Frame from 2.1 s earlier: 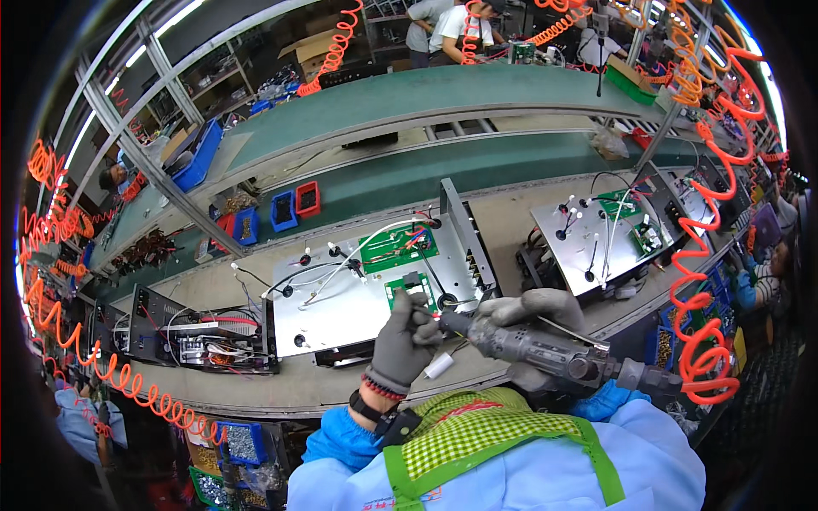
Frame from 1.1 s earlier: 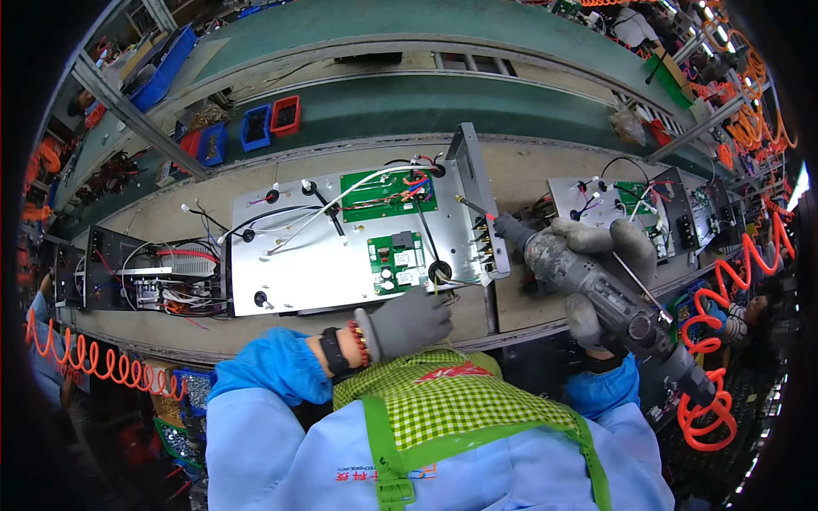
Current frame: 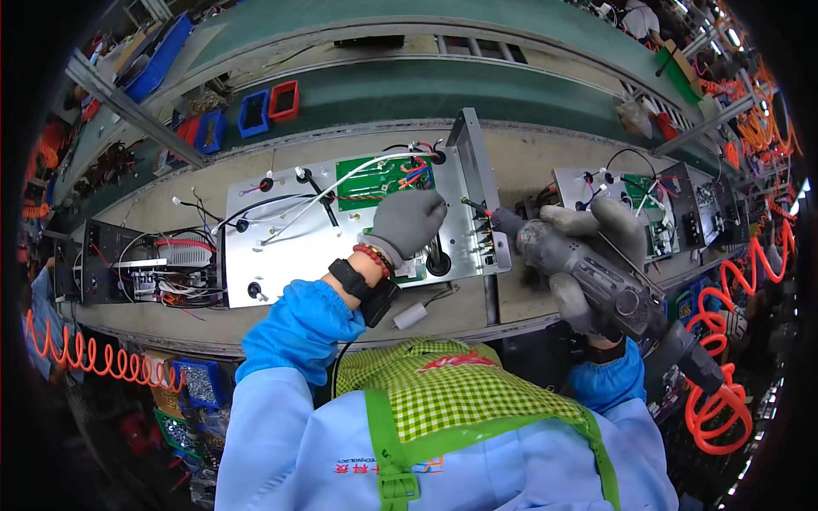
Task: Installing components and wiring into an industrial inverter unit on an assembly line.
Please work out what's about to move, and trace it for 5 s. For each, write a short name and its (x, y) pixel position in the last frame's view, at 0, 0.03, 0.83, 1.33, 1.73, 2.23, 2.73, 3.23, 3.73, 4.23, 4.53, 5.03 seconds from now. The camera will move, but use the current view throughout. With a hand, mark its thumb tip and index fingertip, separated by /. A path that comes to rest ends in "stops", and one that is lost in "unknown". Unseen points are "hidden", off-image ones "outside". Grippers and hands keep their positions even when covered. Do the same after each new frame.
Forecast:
grey pneumatic screwdriver with orange coiled hose: (591, 275) (591, 273) (569, 234) (515, 176) (511, 166) (500, 165) (506, 163) (509, 161) (505, 144) (505, 144) (498, 145) (599, 196)
yellow-green ground wire: (437, 245) (436, 244) (436, 244) (435, 247) (437, 243) (437, 243) (447, 239) (458, 228) (454, 222) (445, 209) (442, 210) (434, 220)
left hand: (442, 214)/(435, 212) (443, 209)/(438, 205) (454, 207)/(442, 205) (441, 214)/(435, 209) (441, 210)/(436, 205) (445, 207)/(439, 204) (437, 235)/(450, 224) (428, 238)/(441, 237) (446, 256)/(461, 243) (434, 255)/(445, 233) stops
right hand: (559, 288)/(604, 198) (556, 287)/(599, 199) (525, 233)/(564, 165) (465, 194)/(484, 129) (463, 188)/(478, 133) (457, 189)/(469, 137) (458, 193)/(473, 148) (461, 194)/(472, 148) (461, 174)/(471, 139) (461, 172)/(471, 139) (452, 175)/(465, 151) (537, 209)/(554, 142)

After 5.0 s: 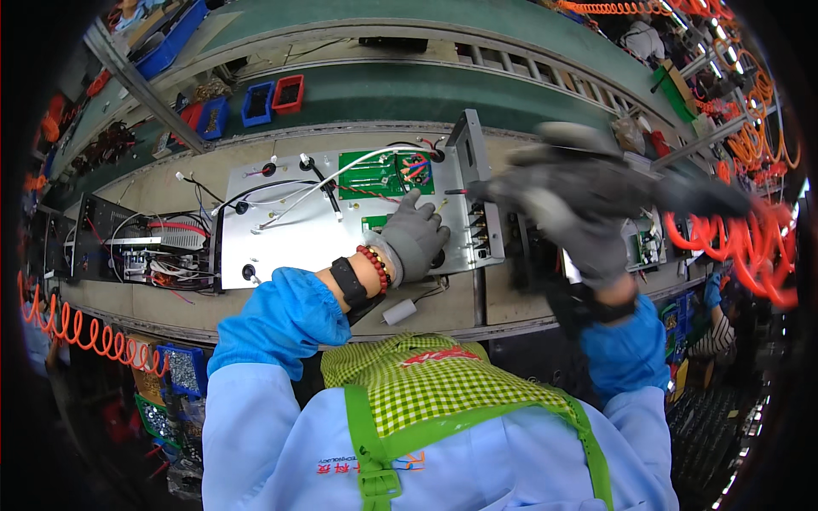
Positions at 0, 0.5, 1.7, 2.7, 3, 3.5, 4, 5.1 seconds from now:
grey pneumatic screwdriver with orange coiled hose: (588, 189) (560, 369) hidden hidden hidden hidden hidden hidden
black air pump with red hose and white wires: hidden hidden hidden (288, 486) (288, 486) (288, 486) (282, 482) outside
left hand: (429, 253)/(436, 236) (415, 347)/(420, 328) (358, 510)/(359, 508) outside (301, 506)/(302, 504) (304, 476)/(307, 478) (290, 481)/(290, 478) outside
right hand: (531, 199)/(548, 141) (538, 367)/(547, 360) (245, 418)/(236, 405) outside/(255, 510) (258, 505)/(242, 502) (257, 509)/(246, 498) (257, 508)/(246, 498) outside

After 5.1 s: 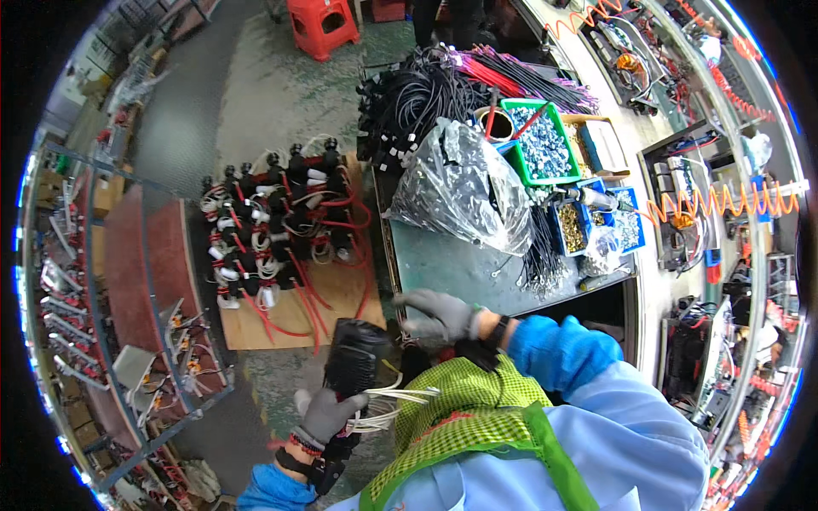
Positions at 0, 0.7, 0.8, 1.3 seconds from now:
black air pump with red hose and white wires: (348, 390) (477, 298) (474, 290) (461, 300)
left hand: (363, 392)/(358, 385) (480, 320)/(452, 306) (485, 311)/(453, 295) (441, 330)/(443, 275)
right hand: (412, 332)/(400, 309) (511, 348)/(496, 316) (485, 339)/(487, 306) (474, 301)/(463, 300)

